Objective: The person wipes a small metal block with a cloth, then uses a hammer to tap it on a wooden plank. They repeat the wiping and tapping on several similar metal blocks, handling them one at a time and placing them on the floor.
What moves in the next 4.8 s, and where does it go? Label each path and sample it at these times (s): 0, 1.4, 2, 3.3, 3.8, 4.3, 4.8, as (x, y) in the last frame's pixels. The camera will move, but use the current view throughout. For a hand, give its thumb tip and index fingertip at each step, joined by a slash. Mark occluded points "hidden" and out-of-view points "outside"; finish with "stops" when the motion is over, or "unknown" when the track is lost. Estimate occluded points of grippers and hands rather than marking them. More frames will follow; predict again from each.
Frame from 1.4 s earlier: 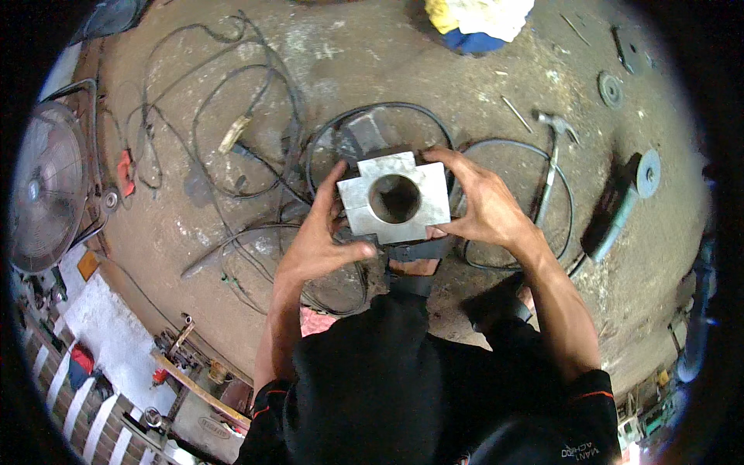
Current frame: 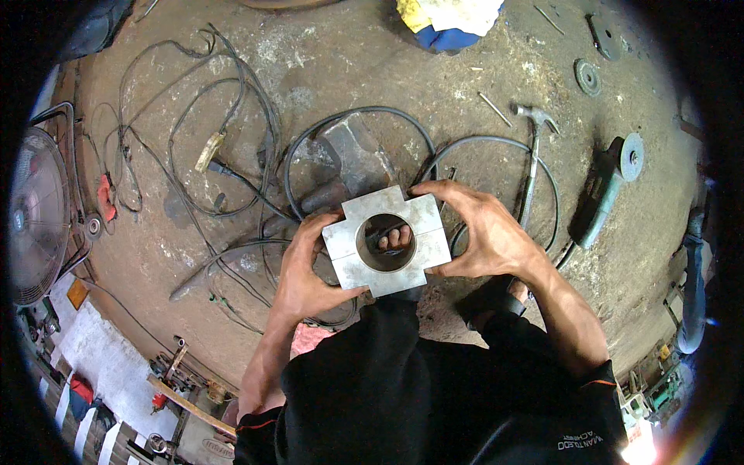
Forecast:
steel half-clamp block with bolt holes: (392, 271) (351, 229) (348, 228) (368, 211) (373, 210) (376, 213) (381, 208)
steel half-clamp block with bolt holes: (381, 212) (349, 187) (353, 185) (354, 177) (359, 174) (357, 177) (366, 173)
left hand: (364, 285)/(335, 216) (304, 243)/(301, 211) (287, 242)/(294, 216) (332, 216)/(333, 194) (333, 215)/(334, 193) (341, 229)/(322, 175) (365, 244)/(333, 183)
right hand: (436, 269)/(414, 189) (397, 236)/(399, 179) (400, 239)/(400, 177) (418, 207)/(414, 158) (425, 233)/(410, 144) (425, 209)/(397, 151) (424, 212)/(400, 151)

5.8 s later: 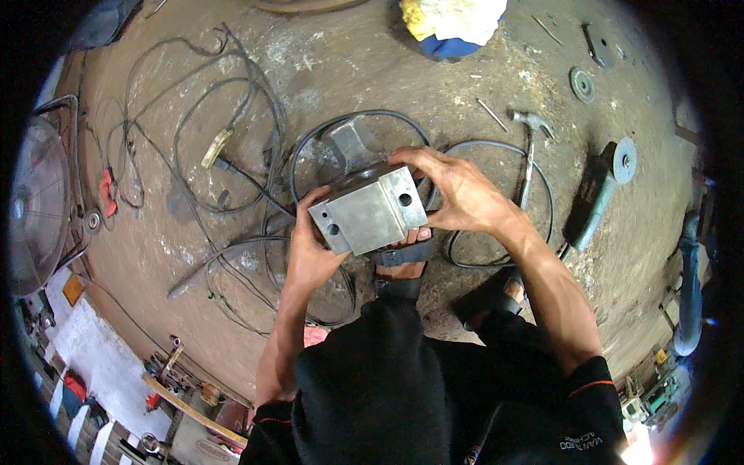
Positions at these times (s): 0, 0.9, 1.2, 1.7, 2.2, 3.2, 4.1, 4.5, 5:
steel half-clamp block with bolt holes: (369, 216) (355, 216) (362, 216) (383, 212) (396, 195) hidden (385, 202) (390, 199) (359, 204)
steel half-clamp block with bolt holes: (359, 181) (368, 179) (359, 179) (373, 176) (378, 175) hidden (372, 168) (377, 166) hidden
claw hammer: (529, 163) (529, 163) (529, 163) (529, 163) (529, 163) (529, 163) (480, 232) (399, 259) hidden
left hand: (361, 239)/(324, 187) (341, 255)/(312, 190) (341, 249)/(318, 190) (359, 246)/(338, 193) (363, 250)/(342, 196) (322, 217)/(312, 179) (351, 207)/(341, 165) (356, 209)/(341, 164) (329, 215)/(319, 178)
right hand: (420, 224)/(394, 159) (444, 179)/(438, 132) (494, 136)/(500, 128) (417, 228)/(416, 208) (374, 268)/(374, 245) (333, 233)/(329, 211) (484, 248)/(480, 217) (432, 280)/(394, 236) (401, 298)/(360, 250)

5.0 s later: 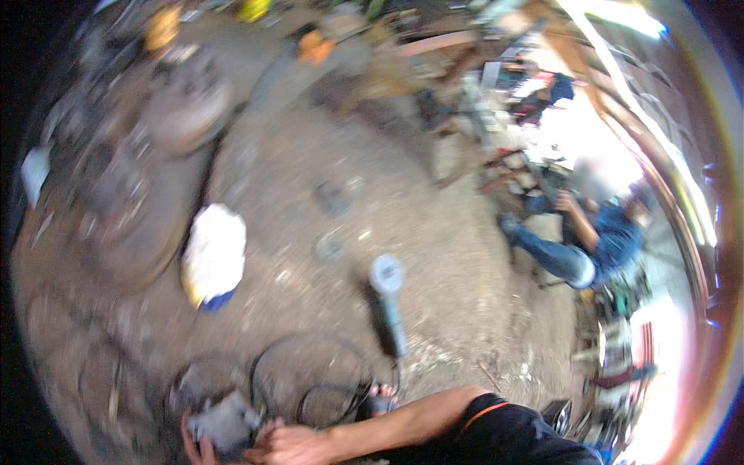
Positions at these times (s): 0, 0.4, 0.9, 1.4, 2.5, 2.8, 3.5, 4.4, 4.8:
steel half-clamp block with bolt holes: (224, 423) (222, 406) (224, 405) (226, 405) (228, 433) (229, 432) (231, 420) (250, 396) (263, 410)
steel half-clamp block with bolt holes: hidden hidden hidden hidden (207, 417) (206, 414) (204, 420) (223, 406) (238, 429)
claw hammer: hidden hidden hidden (276, 344) (299, 363) stops
thin metal pin: hidden hidden hidden hidden (207, 440) (204, 433) hidden (236, 367) (249, 378)
left hand: (209, 437)/(190, 414) (203, 434)/(191, 418) (198, 433)/(186, 418) (199, 428)/(181, 409) (233, 447)/(195, 413) (231, 445)/(196, 412) (224, 436)/(198, 393) (237, 418)/(205, 379) (239, 418)/(216, 392)
right hand: outside/(225, 451) (251, 457)/(242, 446) (253, 455)/(238, 444) (286, 358)/(284, 341) (259, 441)/(217, 402) (256, 439)/(217, 407) (254, 439)/(229, 394) (258, 420)/(249, 375) (266, 409)/(260, 396)

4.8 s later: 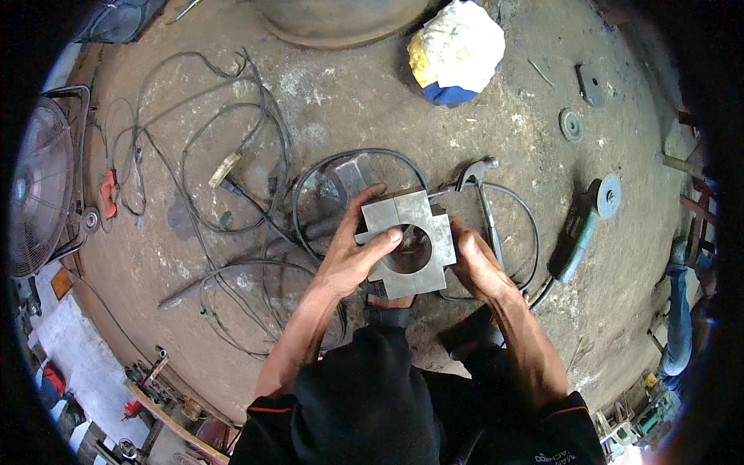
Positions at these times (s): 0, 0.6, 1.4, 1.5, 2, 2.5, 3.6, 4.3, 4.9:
steel half-clamp block with bolt holes: (430, 241) (460, 267) (469, 284) (468, 281) (463, 283) (425, 272) (432, 262) (440, 266) (468, 274)
steel half-clamp block with bolt holes: (382, 248) (413, 266) (421, 284) (421, 281) (416, 284) (396, 259) (406, 249) (394, 265) (361, 232)
thin metal pin: (439, 194) (492, 248) (501, 263) (500, 260) (496, 263) hidden hidden (464, 242) hidden
left hand: (399, 235)/(382, 191) (432, 316)/(424, 211) (436, 332)/(445, 237) (435, 331)/(444, 239) (428, 340)/(434, 239) (415, 316)/(375, 203) (405, 282)/(406, 209) (397, 290)/(396, 226) (365, 241)/(351, 188)
right hand: (446, 241)/(428, 221) (436, 314)/(456, 229) (450, 324)/(465, 241) (452, 323)/(466, 240) (452, 326)/(463, 241) (421, 311)/(432, 229) (421, 301)/(438, 232) (426, 305)/(441, 236) (478, 299)/(448, 242)

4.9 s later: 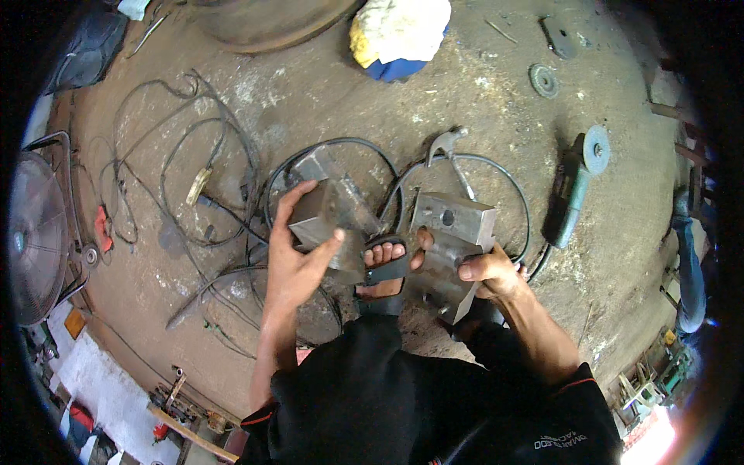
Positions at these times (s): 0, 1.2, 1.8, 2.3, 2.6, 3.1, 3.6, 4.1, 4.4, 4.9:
steel half-clamp block with bolt holes: (449, 253) (471, 245) (484, 233) (463, 237) (456, 242) (418, 229) (402, 262) (403, 263) (407, 265) (403, 216)
steel half-clamp block with bolt holes: (329, 226) (316, 208) (325, 207) (324, 203) (330, 195) stops
thin metal pin: hidden hidden hidden hidden hidden hidden (409, 220) (415, 227) (428, 222) (453, 212)
left hand: (337, 234)/(315, 183) (313, 195)/(298, 166) (319, 191)/(305, 165) (307, 205)/(279, 170) (371, 249)/(343, 169) (374, 231)/(430, 195) (322, 209)/(442, 227) (320, 214)/(440, 229) (335, 233)/(444, 230) (442, 263)/(424, 193)
right hand: (461, 279)/(425, 222) (501, 252)/(421, 207) (516, 232)/(429, 196) (471, 266)/(441, 211) (447, 278)/(434, 210) (425, 292)/(454, 187) (464, 264)/(460, 130) (368, 264)/(381, 204) (469, 266)/(481, 202) (467, 239)/(483, 217)

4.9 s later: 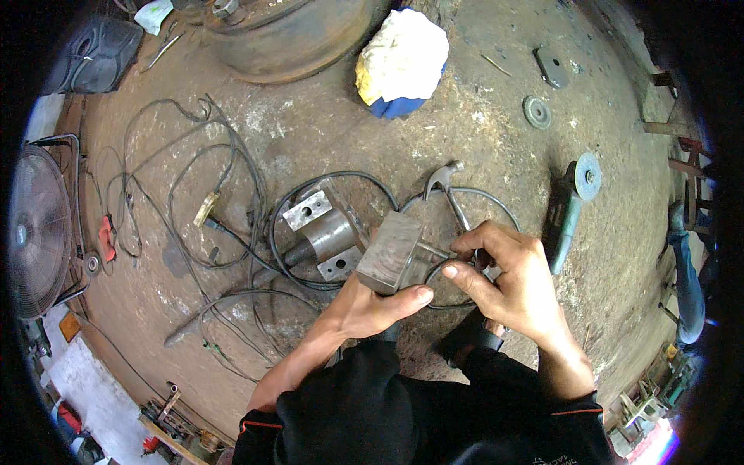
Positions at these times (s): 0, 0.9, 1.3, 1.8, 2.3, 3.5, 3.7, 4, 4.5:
steel half-clamp block with bolt holes: (392, 253) (415, 259) (395, 246) (405, 254) (402, 253) (392, 251) (394, 259) (396, 285) (391, 278)
thin metal pin: (436, 251) (449, 254) (434, 249) (440, 246) (433, 247) (428, 245) (427, 247) (415, 251) (404, 237)
left hand: (426, 297)/(412, 232) (440, 293)/(402, 214) (423, 290)/(415, 239) (440, 290)/(399, 207) (435, 288)/(400, 213) (425, 288)/(401, 217) (407, 279)/(411, 228) (367, 258)/(430, 235) (360, 246)/(416, 226)
right hand: (448, 275)/(464, 255) (452, 265)/(459, 254) (444, 267)/(451, 249) (443, 259)/(449, 246) (441, 259)/(448, 250) (437, 261)/(444, 248) (437, 264)/(442, 242) (423, 296)/(427, 268) (407, 287)/(403, 272)

